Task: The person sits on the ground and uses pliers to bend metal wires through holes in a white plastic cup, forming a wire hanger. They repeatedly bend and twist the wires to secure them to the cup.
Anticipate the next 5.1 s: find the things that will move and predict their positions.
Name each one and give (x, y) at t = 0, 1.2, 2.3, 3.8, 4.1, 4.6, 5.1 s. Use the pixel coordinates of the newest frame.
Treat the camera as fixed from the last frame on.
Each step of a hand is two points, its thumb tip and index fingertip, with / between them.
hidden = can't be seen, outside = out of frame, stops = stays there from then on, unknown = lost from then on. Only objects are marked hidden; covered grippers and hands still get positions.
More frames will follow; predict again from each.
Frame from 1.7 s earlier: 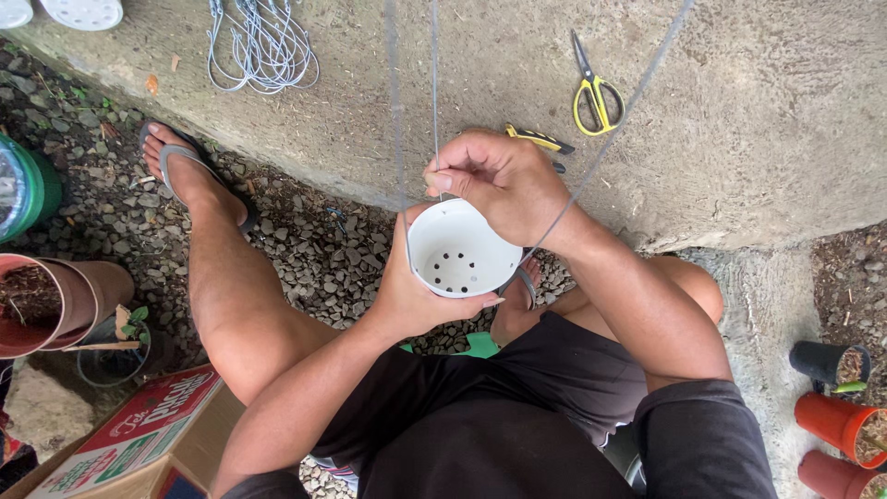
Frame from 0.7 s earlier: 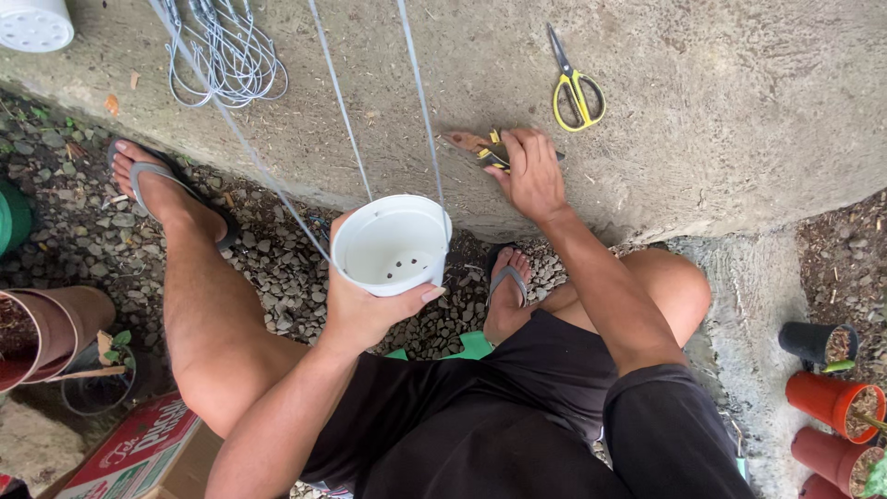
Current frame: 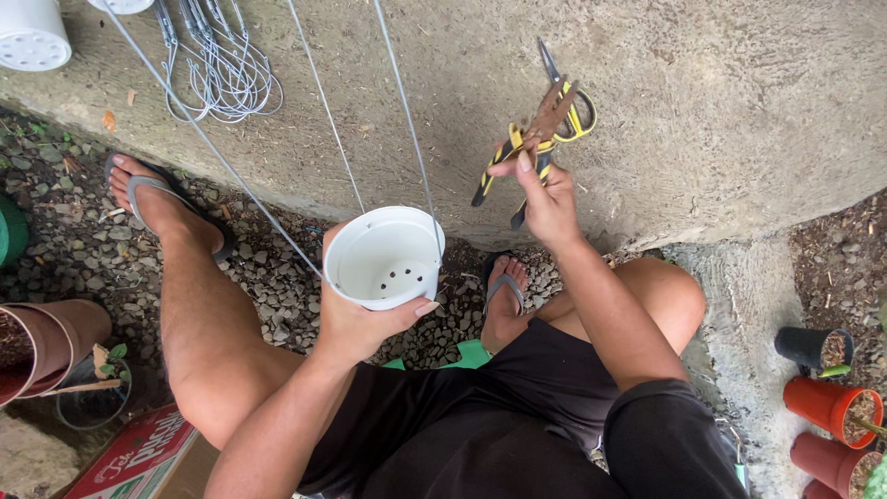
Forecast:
white plastic pot with wire hanger: (384, 259) (426, 288) (434, 288) stops
rusty pliers with yellow and black handles: (534, 139) (427, 212) (430, 216) (440, 217) stops
left hand: (429, 304)/(375, 224) (457, 347)/(403, 244) (464, 344)/(414, 247) (465, 340)/(416, 247) (465, 342)/(415, 249) (468, 338)/(417, 250) (471, 336)/(418, 255)
right hand: (511, 136)/(480, 151) (512, 210)/(500, 189) (507, 223)/(494, 201) (506, 223)/(499, 202) (506, 223)/(498, 203) (499, 223)/(497, 202) (498, 217)/(497, 197)

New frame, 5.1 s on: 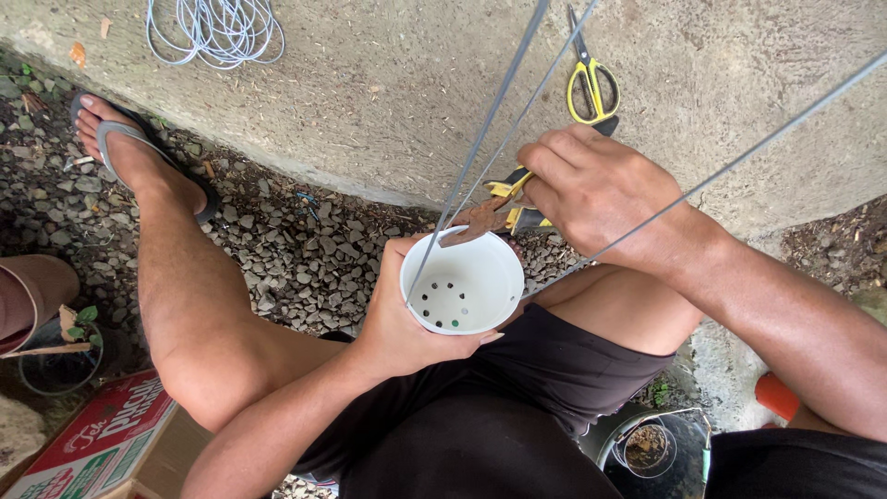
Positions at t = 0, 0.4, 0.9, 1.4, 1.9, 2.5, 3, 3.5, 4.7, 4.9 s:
rusty pliers with yellow and black handles: (507, 205) (520, 208) (510, 211) (506, 208) (507, 208) (505, 206) (518, 212) (512, 215) (512, 207) (526, 183)
right hand: (535, 207)/(536, 184) (563, 211)/(542, 192) (547, 221)/(535, 193) (540, 214)/(535, 188) (535, 212)/(542, 192) (534, 203)/(528, 188) (556, 214)/(554, 192) (554, 221)/(544, 194) (557, 218)/(543, 196) (545, 219)/(529, 193)

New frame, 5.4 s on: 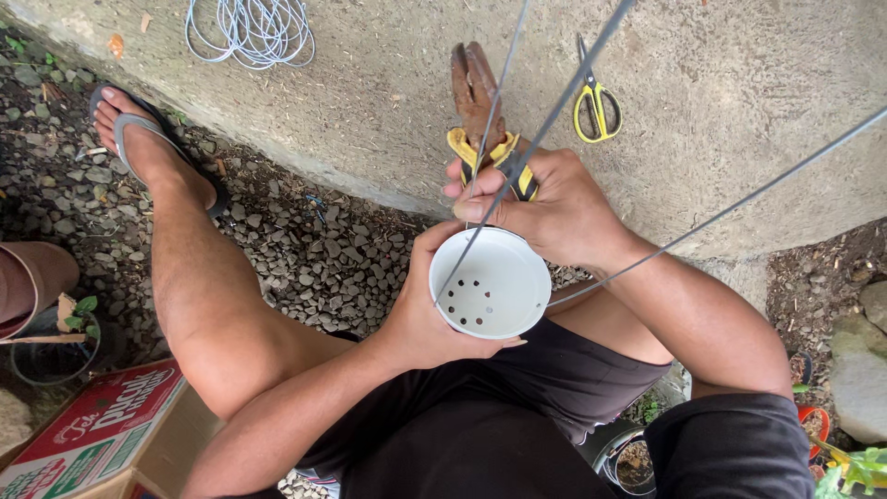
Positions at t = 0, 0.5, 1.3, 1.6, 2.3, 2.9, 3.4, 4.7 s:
rusty pliers with yellow and black handles: (482, 143) (540, 164) (544, 208) (531, 212) (530, 213) (532, 212) (533, 219) (532, 220)
right hand: (467, 209)/(471, 202) (532, 204)/(529, 177) (593, 218)/(583, 180) (575, 218)/(565, 180) (568, 219)/(565, 186) (578, 221)/(577, 179) (579, 219)/(580, 178) (583, 224)/(586, 189)

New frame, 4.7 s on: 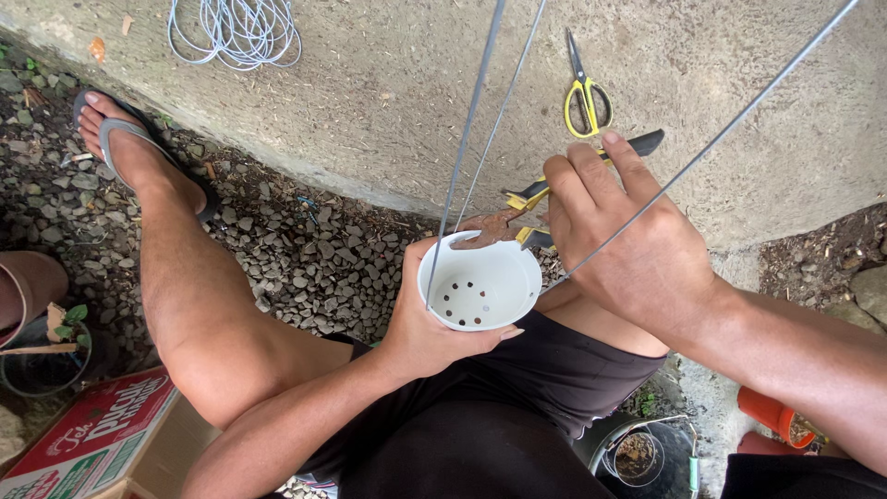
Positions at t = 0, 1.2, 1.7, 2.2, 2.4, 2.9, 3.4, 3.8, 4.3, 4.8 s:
white plastic pot with wire hanger: (480, 281) (481, 284) (483, 287) (488, 293) (492, 298) (490, 296) (489, 301) (490, 302) stops
rusty pliers with yellow and black handles: (524, 218) (522, 207) (528, 209) (536, 214) (545, 220) (546, 214) (546, 223) (550, 225) stops
left hand: (512, 334)/(457, 245) (514, 336)/(461, 248) (514, 342)/(459, 251) (513, 344)/(462, 252) (515, 350)/(467, 263) (511, 355)/(464, 255) (504, 359)/(465, 257) (502, 362)/(467, 259) (502, 364)/(473, 271) (501, 361)/(469, 267)
right hand: (575, 221)/(577, 186) (551, 209)/(558, 183) (552, 210)/(560, 187) (573, 210)/(576, 197) (566, 212)/(577, 194) (595, 226)/(572, 205) (590, 231)/(568, 208) (591, 231)/(596, 212) (577, 239)/(588, 212) (597, 231)/(597, 219)

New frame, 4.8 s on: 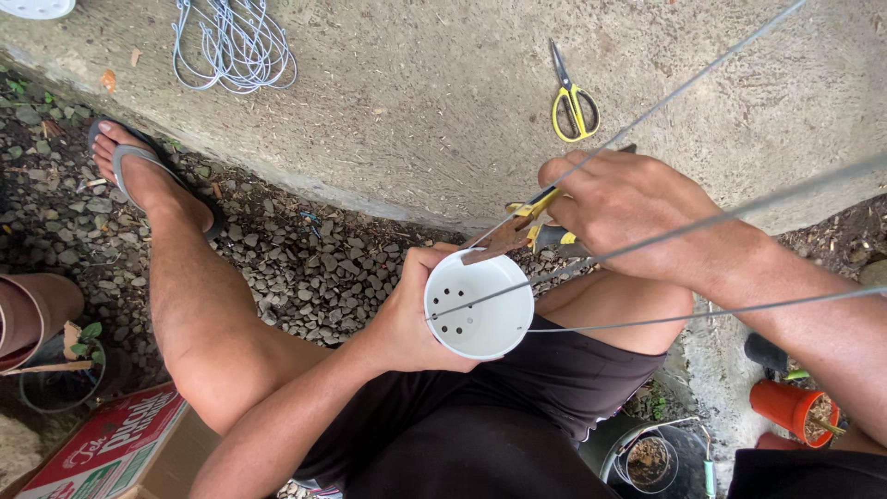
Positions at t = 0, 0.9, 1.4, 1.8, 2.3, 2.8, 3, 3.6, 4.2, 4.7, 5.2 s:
white plastic pot with wire hanger: (480, 304) (440, 202) (474, 195) (481, 205) (479, 176) (414, 215) (434, 232) (438, 242) (432, 232) (460, 280) (472, 282)
rusty pliers with yellow and black handles: (531, 223) (480, 147) (456, 127) (456, 127) (456, 127) (456, 127) (456, 127) (493, 150) (512, 156) (542, 200) (548, 208)
left hand: (490, 356)/(455, 266) (471, 245)/(351, 178) (465, 267)/(382, 181) (459, 277)/(436, 209) (485, 276)/(397, 162) (462, 280)/(382, 157) (471, 292)/(417, 177) (464, 306)/(426, 194) (454, 280)/(445, 202) (475, 352)/(456, 228) (486, 347)/(457, 225)
right hand: (573, 225)/(572, 214) (470, 152)/(465, 105) (454, 263)/(505, 123) (463, 268)/(508, 134) (439, 237)/(531, 129) (448, 289)/(503, 218) (492, 270)/(511, 225) (470, 167)/(513, 112) (493, 152)/(505, 165) (595, 227)/(562, 194) (622, 230)/(579, 192)

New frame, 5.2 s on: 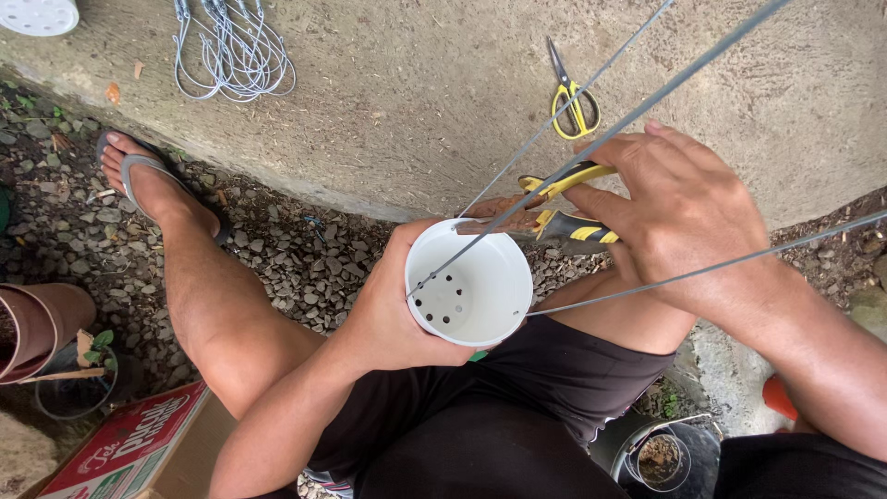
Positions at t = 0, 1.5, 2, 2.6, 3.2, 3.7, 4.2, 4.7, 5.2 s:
white plastic pot with wire hanger: (468, 283) (477, 290) (478, 285) (469, 241) (408, 260) (435, 280) (462, 288) (463, 281) (469, 280)
rusty pliers with yellow and black handles: (541, 207) (548, 215) (545, 211) (542, 165) (542, 269) (552, 199) (554, 206) (546, 215) (549, 211)
left hand: (485, 347)/(453, 226) (491, 346)/(456, 250) (492, 345)/(458, 242) (471, 315)/(446, 177) (446, 335)/(401, 192) (465, 352)/(427, 224) (484, 353)/(450, 232) (490, 347)/(452, 229) (495, 344)/(448, 227)
right hand: (617, 227)/(572, 190) (599, 219)/(603, 202) (599, 220)/(588, 200) (517, 196)/(482, 205) (465, 300)/(474, 241) (532, 228)/(531, 211) (618, 225)/(570, 202) (602, 223)/(574, 198) (601, 222)/(586, 201)

